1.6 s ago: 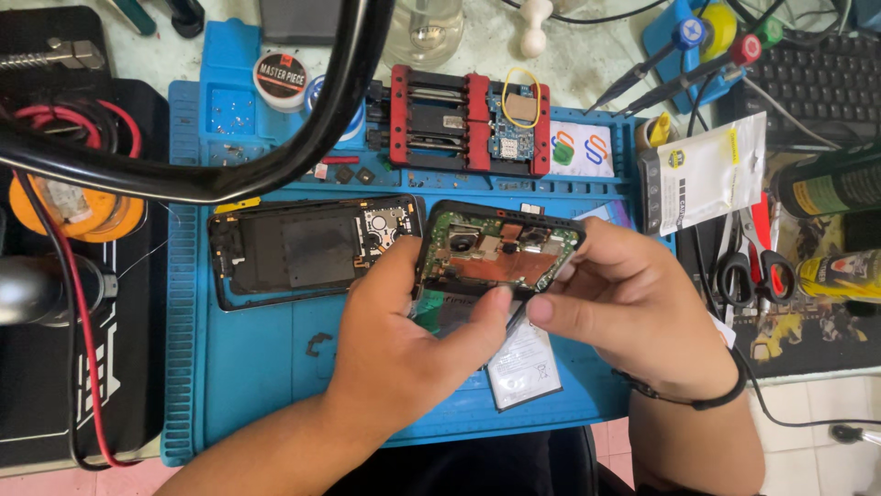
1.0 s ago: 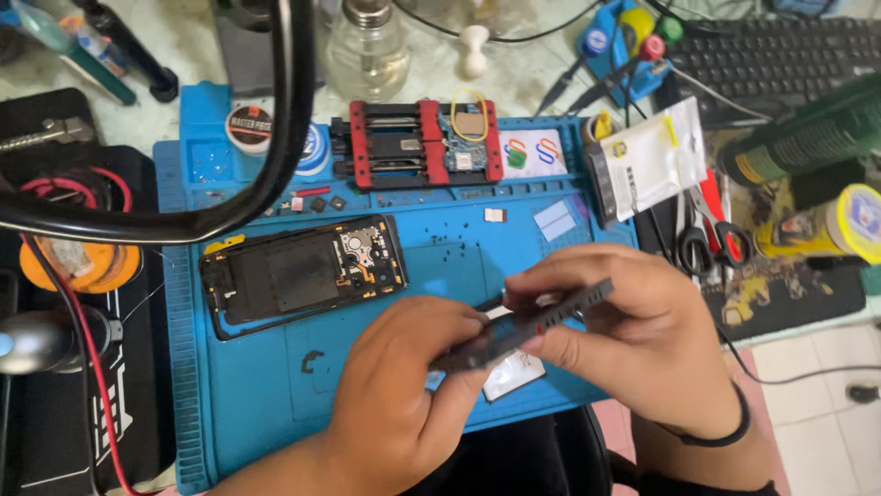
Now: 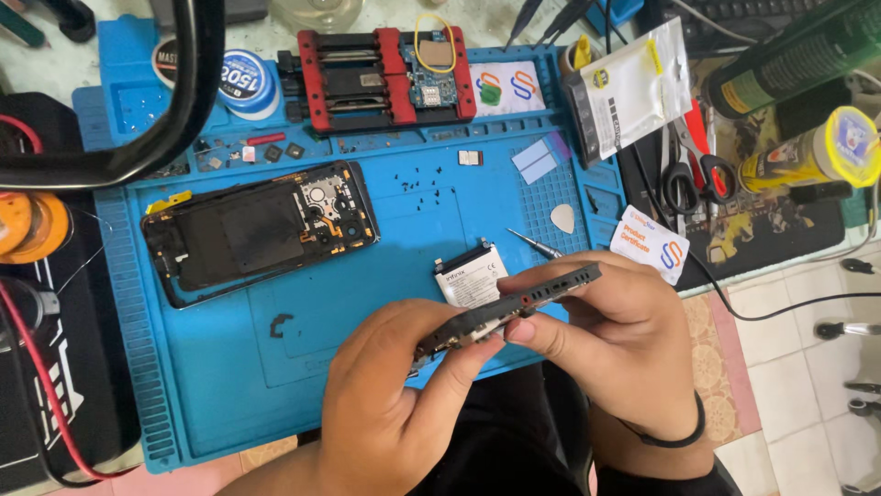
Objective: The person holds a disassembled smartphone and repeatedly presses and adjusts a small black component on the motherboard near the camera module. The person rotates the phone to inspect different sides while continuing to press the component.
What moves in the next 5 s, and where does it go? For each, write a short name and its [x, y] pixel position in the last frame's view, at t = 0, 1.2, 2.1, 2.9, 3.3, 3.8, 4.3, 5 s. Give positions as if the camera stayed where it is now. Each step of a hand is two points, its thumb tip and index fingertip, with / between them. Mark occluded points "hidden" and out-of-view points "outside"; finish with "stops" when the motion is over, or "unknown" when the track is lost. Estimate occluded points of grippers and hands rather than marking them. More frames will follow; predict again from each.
opened smartphone with exposed motherboard: [498, 317] [504, 350] [518, 391] [526, 406] [521, 380] [514, 366] [508, 360] [483, 333]
left hand: [486, 348]/[467, 322] [478, 367]/[462, 337] [475, 387]/[472, 361] [477, 399]/[477, 371] [480, 382]/[472, 354] [476, 380]/[465, 347] [489, 373]/[470, 343] [489, 360]/[476, 317]
right hand: [513, 333]/[516, 288] [519, 357]/[522, 315] [542, 381]/[537, 338] [545, 396]/[543, 353] [543, 398]/[540, 331] [529, 371]/[531, 328] [527, 369]/[537, 335] [525, 341]/[531, 321]

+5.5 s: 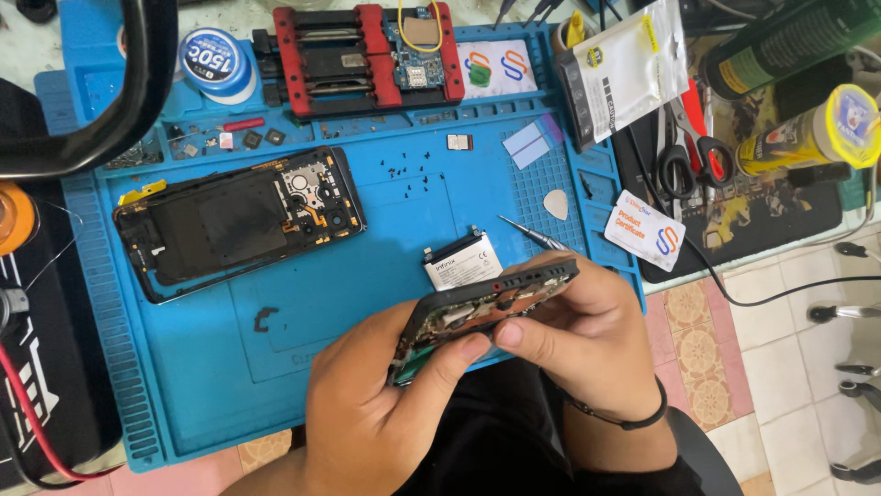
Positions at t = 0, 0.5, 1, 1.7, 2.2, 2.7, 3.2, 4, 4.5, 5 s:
opened smartphone with exposed motherboard: [472, 317] [480, 324] [463, 314] [443, 314] [445, 313] [445, 314] [448, 313] [449, 325] [446, 321] [443, 320]
left hand: [474, 343]/[460, 295] [483, 348]/[460, 312] [468, 337]/[458, 293] [467, 321]/[432, 297] [472, 325]/[430, 298] [471, 328]/[429, 305] [475, 328]/[432, 304] [476, 335]/[424, 311] stops
right hand: [505, 330]/[507, 299] [515, 337]/[525, 317] [505, 335]/[499, 293] [500, 327]/[494, 302] [498, 327]/[492, 299] [498, 324]/[493, 305] [497, 324]/[498, 306] [495, 327]/[493, 309] stops

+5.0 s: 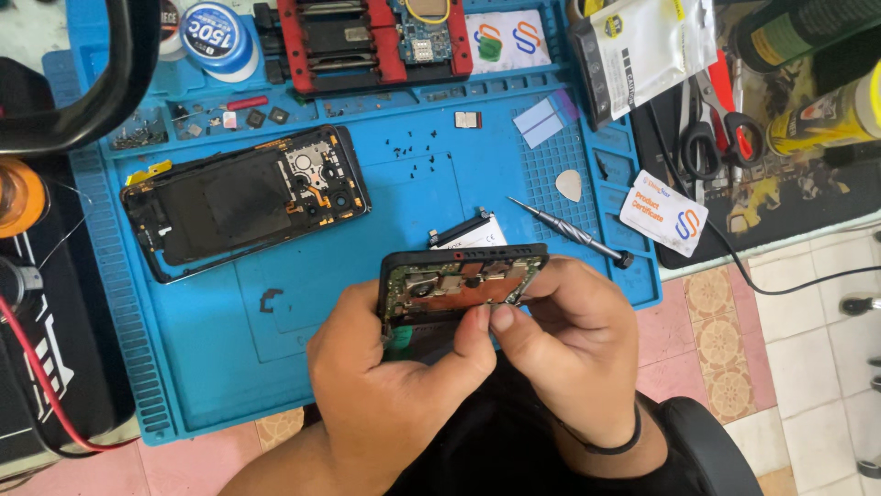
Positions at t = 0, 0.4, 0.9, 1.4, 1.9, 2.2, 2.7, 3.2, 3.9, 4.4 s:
opened smartphone with exposed motherboard: [453, 300] [458, 306] [457, 294] [468, 294] [477, 293] [480, 290] [486, 302] [503, 289] stops
left hand: [483, 314]/[432, 290] [488, 317]/[433, 291] [483, 306]/[435, 289] [477, 316]/[446, 278] [484, 318]/[456, 281] [490, 313]/[473, 279] [497, 320]/[478, 290] [509, 362]/[509, 267] [520, 372]/[516, 270] [518, 369]/[515, 273]
right hand: [499, 312]/[504, 293] [503, 313]/[507, 300] [508, 309]/[509, 294] [518, 308]/[504, 276] [516, 309]/[536, 239] [513, 292]/[569, 236] [532, 278]/[555, 266] [526, 262]/[548, 255] [545, 269]/[559, 263] [547, 270]/[554, 269]

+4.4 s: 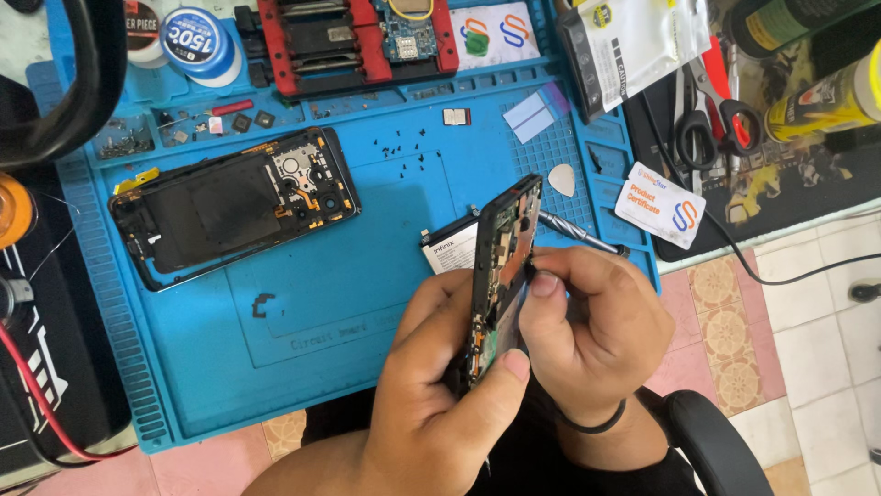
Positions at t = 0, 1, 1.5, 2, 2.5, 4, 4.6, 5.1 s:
opened smartphone with exposed motherboard: [501, 289] [506, 297] [501, 298] [497, 299] [487, 312] [478, 334] [480, 294] [508, 299]
left hand: [516, 365]/[511, 269] [523, 370]/[516, 285] [517, 365]/[508, 276] [512, 368]/[508, 280] [501, 383]/[504, 300] [480, 399]/[503, 319] [469, 342]/[495, 278] [497, 351]/[512, 261]
right hand: [544, 265]/[551, 263] [541, 272]/[556, 274] [536, 270]/[546, 277] [531, 304]/[536, 274] [526, 327]/[530, 286] [519, 337]/[529, 299] [555, 292]/[565, 220] [569, 284]/[593, 235]

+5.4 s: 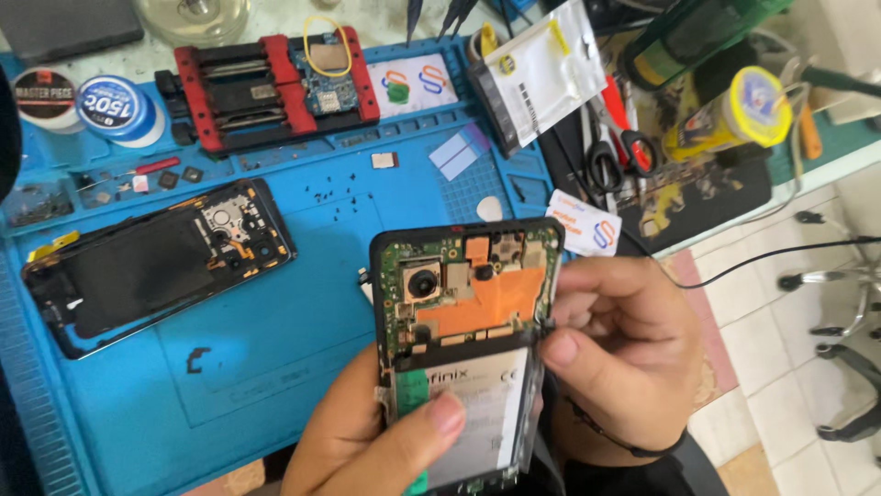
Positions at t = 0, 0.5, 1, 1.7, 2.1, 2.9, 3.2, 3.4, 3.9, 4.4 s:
opened smartphone with exposed motherboard: [463, 362] [506, 401] [501, 398] [498, 395] [498, 395] [503, 398] [503, 396] [499, 390] [453, 362] [380, 284]
left hand: [449, 415]/[482, 313] [494, 441]/[504, 338] [493, 436]/[491, 330] [490, 433]/[490, 332] [490, 433]/[491, 332] [493, 433]/[503, 335] [492, 432]/[498, 331] [488, 428]/[494, 331] [438, 416]/[470, 316] [365, 309]/[374, 259]
right hand: [557, 339]/[569, 284] [610, 382]/[616, 325] [611, 383]/[610, 325] [608, 374]/[607, 317] [608, 377]/[608, 320] [606, 374]/[607, 316] [605, 372]/[603, 317] [604, 369]/[602, 314] [547, 347]/[558, 290] [454, 249]/[445, 219]

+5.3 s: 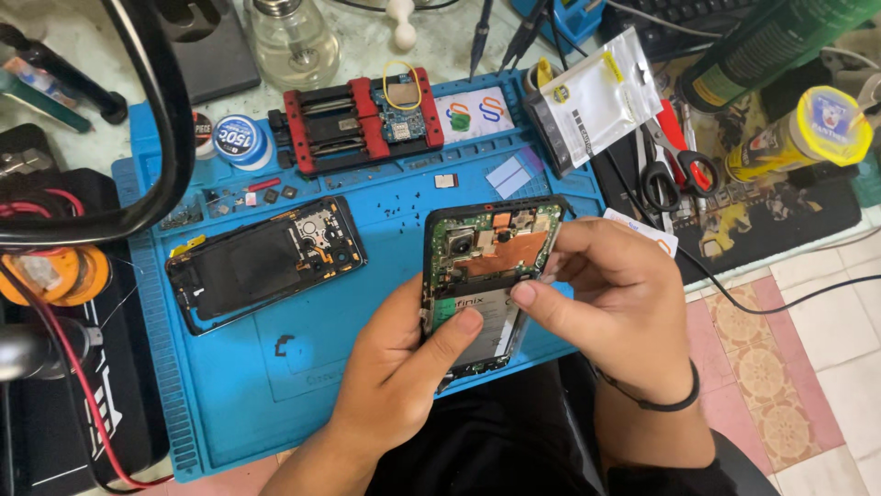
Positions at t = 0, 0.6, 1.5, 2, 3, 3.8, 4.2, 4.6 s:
opened smartphone with exposed motherboard: [483, 292] [435, 297] [452, 304] [414, 312] [398, 301] [446, 322] [454, 349] [461, 350]
left hand: [469, 320]/[484, 272] [423, 311]/[435, 275] [440, 311]/[453, 281] [401, 320]/[405, 281] [391, 310]/[401, 270] [433, 390]/[456, 275] [458, 424]/[472, 284] [485, 432]/[486, 291]
right hand: [519, 296]/[533, 250] [509, 254]/[497, 208] outside outside unknown

